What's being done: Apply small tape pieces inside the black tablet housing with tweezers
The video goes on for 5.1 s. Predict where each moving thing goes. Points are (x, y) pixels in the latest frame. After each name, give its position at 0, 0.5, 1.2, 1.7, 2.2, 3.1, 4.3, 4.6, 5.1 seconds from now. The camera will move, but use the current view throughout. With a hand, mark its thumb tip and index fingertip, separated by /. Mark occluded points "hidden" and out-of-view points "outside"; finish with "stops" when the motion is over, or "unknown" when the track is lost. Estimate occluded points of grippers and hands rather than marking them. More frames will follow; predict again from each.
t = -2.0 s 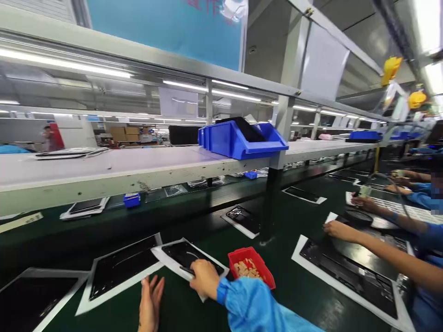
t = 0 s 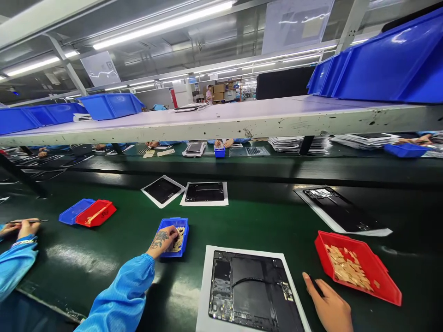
black tweezers: (316, 287) (316, 286) (324, 305) (308, 316) outside outside outside outside outside
small flex strip with yellow tape: hidden (177, 237) (178, 235) (285, 309) (336, 319) (372, 316) (397, 324) (397, 330) (390, 326)
left hand: (179, 233)/(177, 235) (182, 245)/(178, 245) (182, 236)/(180, 222) (289, 307)/(283, 281) (334, 309)/(323, 292) (379, 309)/(358, 305) (407, 323)/(388, 319) (406, 322)/(387, 315) (395, 324)/(386, 329)
right hand: (306, 278)/(310, 290) (303, 277)/(308, 286) (305, 287)/(307, 304) (290, 311)/(286, 317) (350, 324)/outside (380, 316)/outside (413, 331)/outside outside outside

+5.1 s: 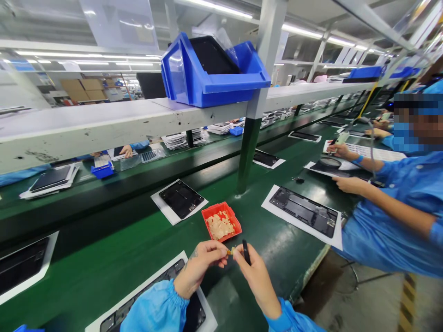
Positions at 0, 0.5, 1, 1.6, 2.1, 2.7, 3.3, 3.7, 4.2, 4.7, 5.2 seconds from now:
black tweezers: (246, 253) (242, 261) (241, 262) (230, 212) (191, 271) outside outside outside (137, 266) (137, 268) (135, 274)
small flex strip with yellow tape: (229, 252) (228, 253) (226, 257) (168, 289) outside outside outside outside (124, 290) (119, 294) (114, 309)
left hand: (228, 251)/(228, 256) (227, 253)/(231, 259) (224, 258)/(226, 263) (162, 286)/(165, 269) outside/(118, 312) outside outside outside (118, 302)/(123, 294) (109, 331)/(118, 312) (108, 328)/(117, 315)
right hand: (235, 250)/(237, 258) (230, 256)/(231, 266) (231, 257)/(236, 271) (224, 210)/(226, 213) (183, 265)/(178, 278) outside outside outside (127, 267)/(140, 263) (124, 272)/(138, 267) (123, 282)/(132, 280)

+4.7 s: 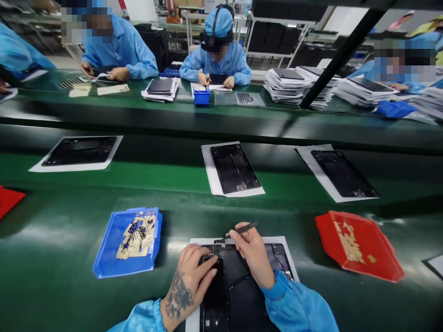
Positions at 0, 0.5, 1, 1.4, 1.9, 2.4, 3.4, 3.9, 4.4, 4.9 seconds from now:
black tweezers: (240, 231) (238, 235) (237, 238) (236, 238) (236, 238) (236, 238) (237, 237) (237, 238) (236, 238) (235, 249)
small flex strip with yellow tape: (221, 243) (216, 253) (215, 257) (215, 256) stops
left hand: (210, 267)/(218, 257) (211, 265)/(218, 260) (212, 269)/(219, 260) (213, 268)/(219, 261) (212, 267)/(218, 260) (211, 265)/(217, 254) (211, 266)/(217, 254) (211, 265)/(217, 253) (211, 264)/(214, 249) (213, 263)/(214, 247)
right hand: (232, 229)/(236, 227) (227, 236)/(231, 236) (228, 239)/(229, 240) (227, 239)/(229, 240) (227, 239)/(229, 240) (226, 239)/(229, 240) (227, 239)/(229, 240) (227, 240)/(229, 240) (226, 240)/(228, 241) (225, 246)/(227, 248)

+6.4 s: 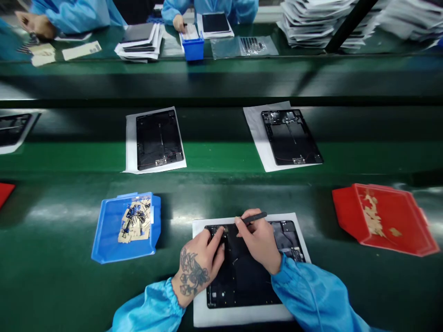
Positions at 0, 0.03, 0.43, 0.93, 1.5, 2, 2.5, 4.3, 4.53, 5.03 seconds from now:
black tablet housing on white sheet: (251, 266) (251, 266) (251, 266) (251, 266) (251, 266) (251, 266) (261, 270) (225, 134) (204, 176) (204, 176)
black tablet housing on white sheet: (291, 136) (291, 136) (291, 136) (291, 136) (291, 136) (291, 136) (265, 138) (378, 169) outside (272, 257)
black tweezers: (251, 219) (253, 219) (258, 218) (243, 226) (249, 219) (261, 220) (295, 144) outside outside (278, 219)
left hand: (220, 245)/(223, 228) (220, 245)/(223, 228) (220, 245)/(227, 226) (219, 247)/(225, 233) (221, 244)/(222, 228) (215, 228)/(217, 219) (238, 221)/(235, 222) (244, 86)/(238, 90) (252, 168)/(299, 194) outside/(223, 328)
right hand: (238, 218)/(244, 219) (239, 218)/(245, 219) (241, 217)/(247, 220) (230, 227)/(230, 228) (236, 219)/(238, 221) (256, 213)/(248, 220) (290, 146)/(291, 144) outside outside (275, 221)/(273, 224)

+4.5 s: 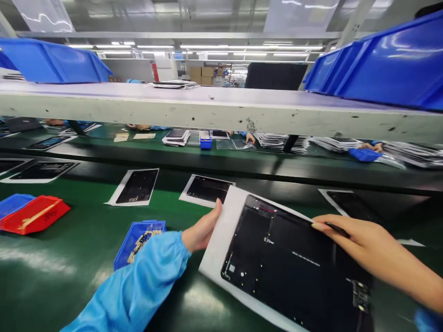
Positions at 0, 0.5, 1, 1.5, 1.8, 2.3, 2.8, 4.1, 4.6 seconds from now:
black tablet housing on white sheet: (294, 267) (248, 301) (236, 292) (245, 291) (241, 301) stops
black tweezers: (336, 229) (251, 259) (255, 259) (260, 259) (287, 277) (287, 281) (269, 317) hidden (385, 321)
small flex strip with yellow tape: hidden hidden hidden hidden hidden (153, 236) (201, 289) (330, 288) (354, 300)
left hand: (220, 199)/(245, 219) (186, 313)/(199, 286) unknown
right hand: (316, 226)/(309, 224) (248, 260)/(248, 265) (243, 258)/(243, 261) (253, 256)/(251, 248) (278, 274)/(275, 267) (278, 276)/(276, 274) (247, 316)/(244, 315) unknown

